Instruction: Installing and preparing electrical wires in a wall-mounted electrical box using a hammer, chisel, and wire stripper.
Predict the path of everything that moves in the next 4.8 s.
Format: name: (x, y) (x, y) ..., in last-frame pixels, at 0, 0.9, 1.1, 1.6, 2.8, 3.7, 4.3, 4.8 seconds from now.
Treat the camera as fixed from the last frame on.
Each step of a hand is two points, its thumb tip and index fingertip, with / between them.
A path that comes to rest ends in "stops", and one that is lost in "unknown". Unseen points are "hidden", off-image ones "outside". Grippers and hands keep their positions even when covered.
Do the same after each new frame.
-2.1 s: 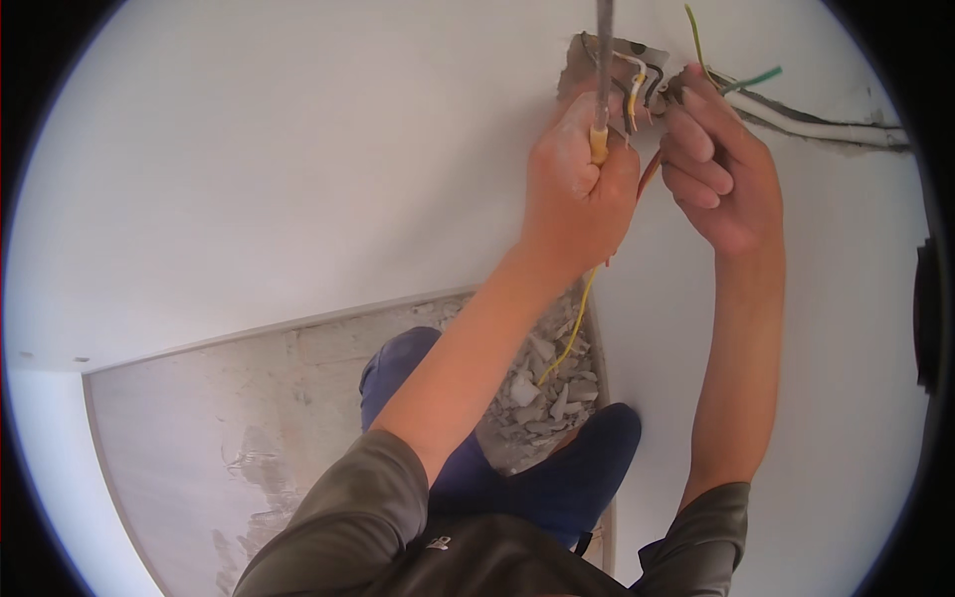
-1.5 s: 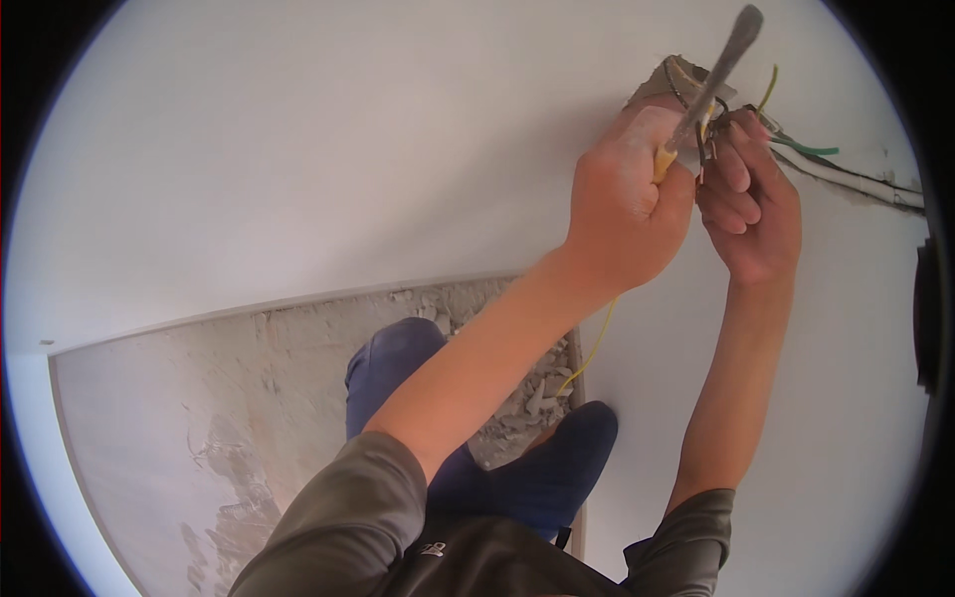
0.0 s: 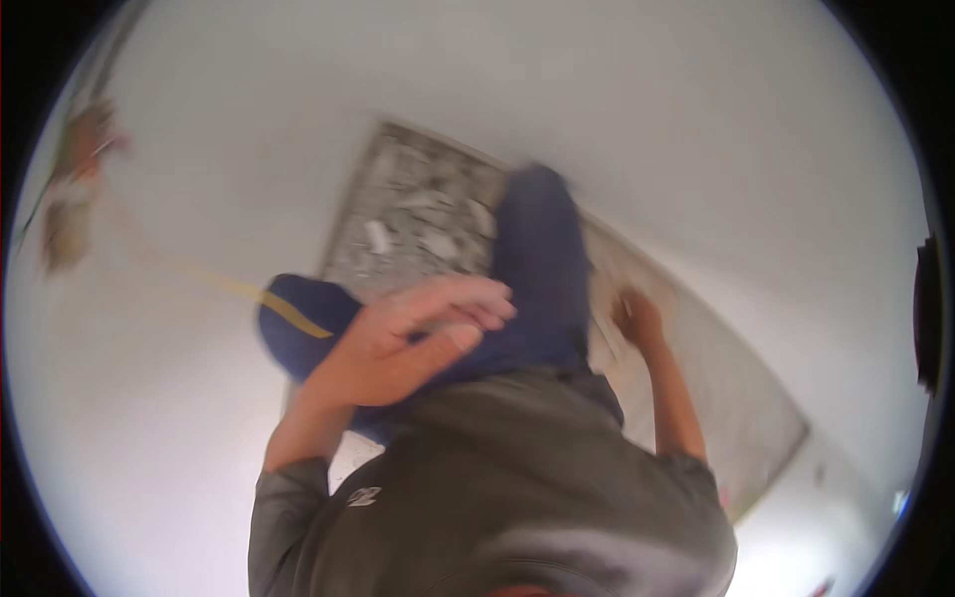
long yellow wire twisted onto red wires: (187, 269) (211, 261) (199, 273) (190, 208) (179, 67) (133, 39) (111, 64) (92, 95)
left hand: (467, 326)/(495, 288) (161, 247)/(193, 216) (151, 251)/(183, 223) (204, 358)/(221, 321) (103, 163)/(114, 143) (97, 181)/(94, 164) (87, 171)/(95, 162) (91, 166)/(93, 158)
right hand: (613, 311)/(618, 302) (527, 191)/(519, 184) (288, 168)/(286, 181) (142, 156)/(149, 181) (119, 116)/(114, 114) (101, 80)/(98, 86) (91, 85)/(90, 85) (93, 83)/(96, 77)

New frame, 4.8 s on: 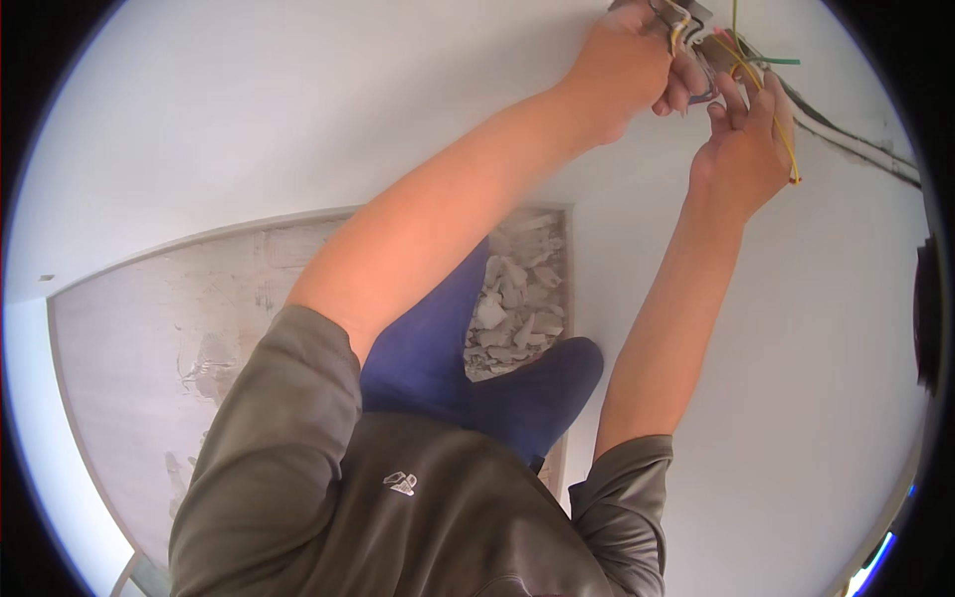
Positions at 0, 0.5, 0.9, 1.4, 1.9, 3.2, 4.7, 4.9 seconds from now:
long yellow wire twisted onto red wires: (783, 137) (794, 132) (792, 142) (794, 145) (788, 143) (774, 117) (734, 87) (732, 91)
left hand: (670, 29)/(689, 48) (688, 62)/(709, 53) (689, 72)/(713, 58) (694, 76)/(718, 47) (696, 87)/(716, 60) (686, 18)/(700, 31) stops
right hand: (769, 95)/(757, 72) (785, 114)/(776, 98) (788, 121)/(782, 105) (786, 113)/(780, 96) (773, 102)/(763, 82) (729, 62)/(732, 52) (733, 89)/(728, 65) (732, 78)/(724, 55)

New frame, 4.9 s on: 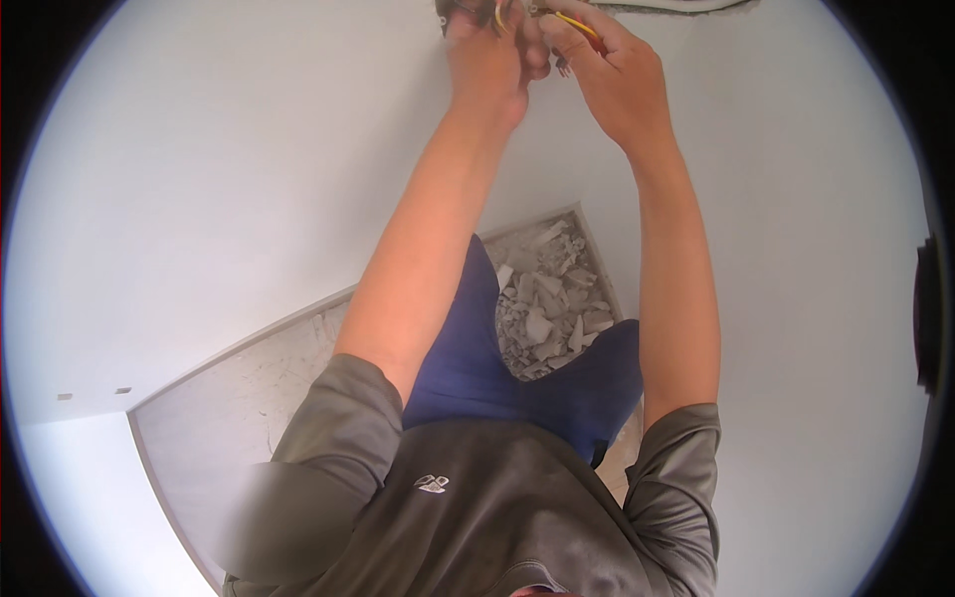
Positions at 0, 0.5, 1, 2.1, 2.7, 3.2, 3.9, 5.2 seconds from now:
long yellow wire twisted onto red wires: (579, 25) (574, 25) (573, 23) (590, 18) (449, 35) (432, 35) (409, 47) (402, 69)
left hand: outside/(520, 2) outside/(520, 5) outside (483, 25)/(495, 26) (438, 51)/(451, 47) (407, 63)/(419, 62) (369, 80)/(382, 79) (365, 99)/(388, 89)
right hand: (558, 17)/(554, 2) (557, 13)/outside (564, 14)/(558, 7) (613, 36)/(612, 28) (596, 24)/(598, 16) (577, 6)/(584, 19) (577, 5)/(591, 34) outside

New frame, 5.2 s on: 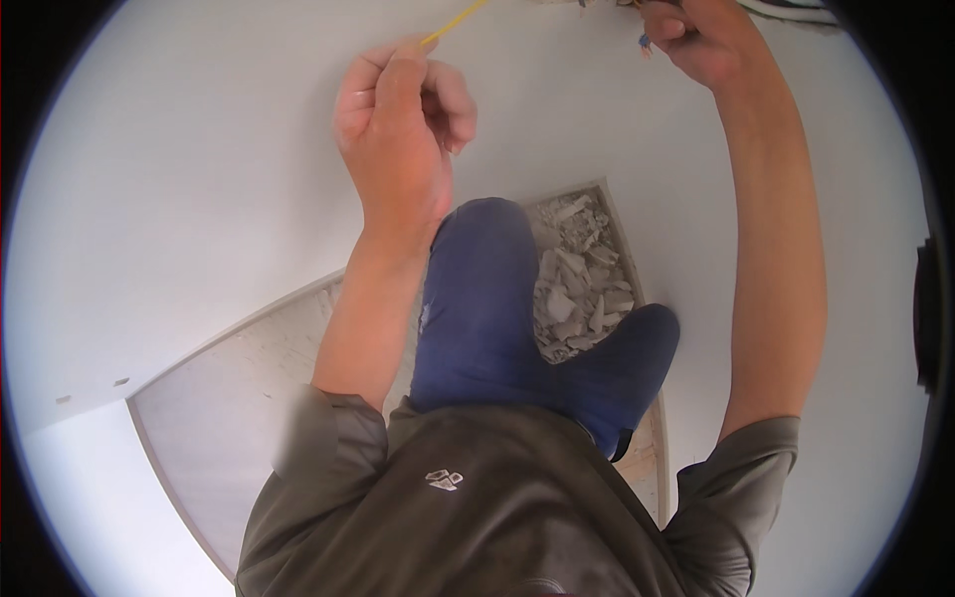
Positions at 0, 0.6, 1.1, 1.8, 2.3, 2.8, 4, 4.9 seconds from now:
long yellow wire twisted onto red wires: (455, 21) (463, 21) (501, 38) (523, 29) (536, 23) outside (464, 53) (510, 78)
left hand: (412, 52)/(440, 42) (414, 64)/(442, 55) (450, 79)/(474, 76) (522, 49)/(563, 45) (520, 57)/(556, 56) (465, 29)/(515, 21) (396, 126)/(454, 112) (451, 170)/(495, 158)

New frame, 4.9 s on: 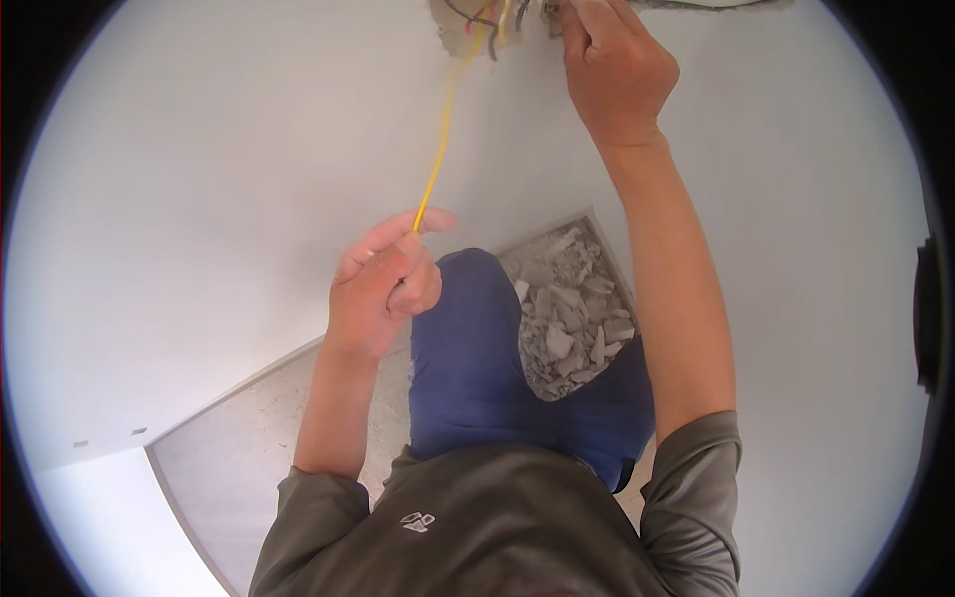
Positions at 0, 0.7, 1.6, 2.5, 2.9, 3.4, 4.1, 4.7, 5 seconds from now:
long yellow wire twisted onto red wires: (443, 137) (436, 144) (468, 140) (608, 184) (517, 192) (499, 191) (486, 188) (462, 191) (454, 187)
left hand: (403, 238)/(446, 218) (399, 237)/(432, 214) (431, 247)/(466, 225) (495, 31)/(521, 29) (489, 17)/(506, 27) (480, 24)/(505, 33) (468, 31)/(505, 36) (454, 33)/(498, 32) (469, 54)/(495, 58)
right hand: outside (506, 29)/(475, 37) (496, 26)/(482, 52) (536, 46)/(544, 66) outside outside/(582, 2) (583, 35)/outside (590, 32)/outside (585, 42)/outside

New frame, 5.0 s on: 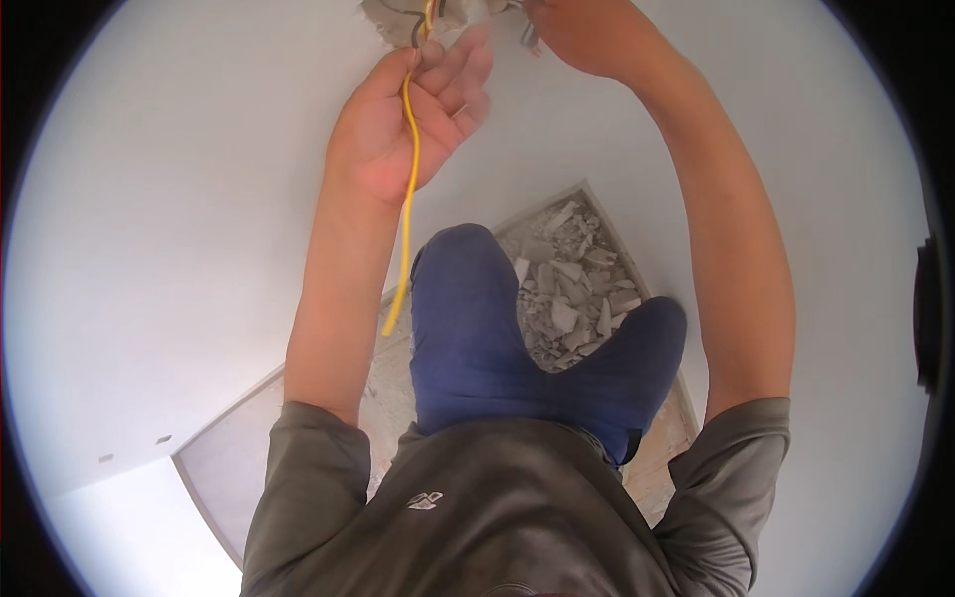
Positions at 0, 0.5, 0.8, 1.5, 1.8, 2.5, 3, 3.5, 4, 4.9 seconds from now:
long yellow wire twisted onto red wires: (413, 172) (362, 167) (417, 160) (467, 158) (457, 154) (466, 153) (472, 154) (475, 231) stops
left hand: (414, 44)/(436, 44) (398, 51)/(398, 58) (406, 69)/(417, 74) (434, 63)/(459, 74) (423, 58)/(451, 70) (433, 68)/(453, 78) (432, 67)/(447, 82) (536, 58)/outside (532, 20)/outside (530, 17)/outside
right hand: (528, 12)/outside (527, 3)/outside (512, 3)/outside outside outside outside outside outside (607, 22)/outside (615, 17)/outside

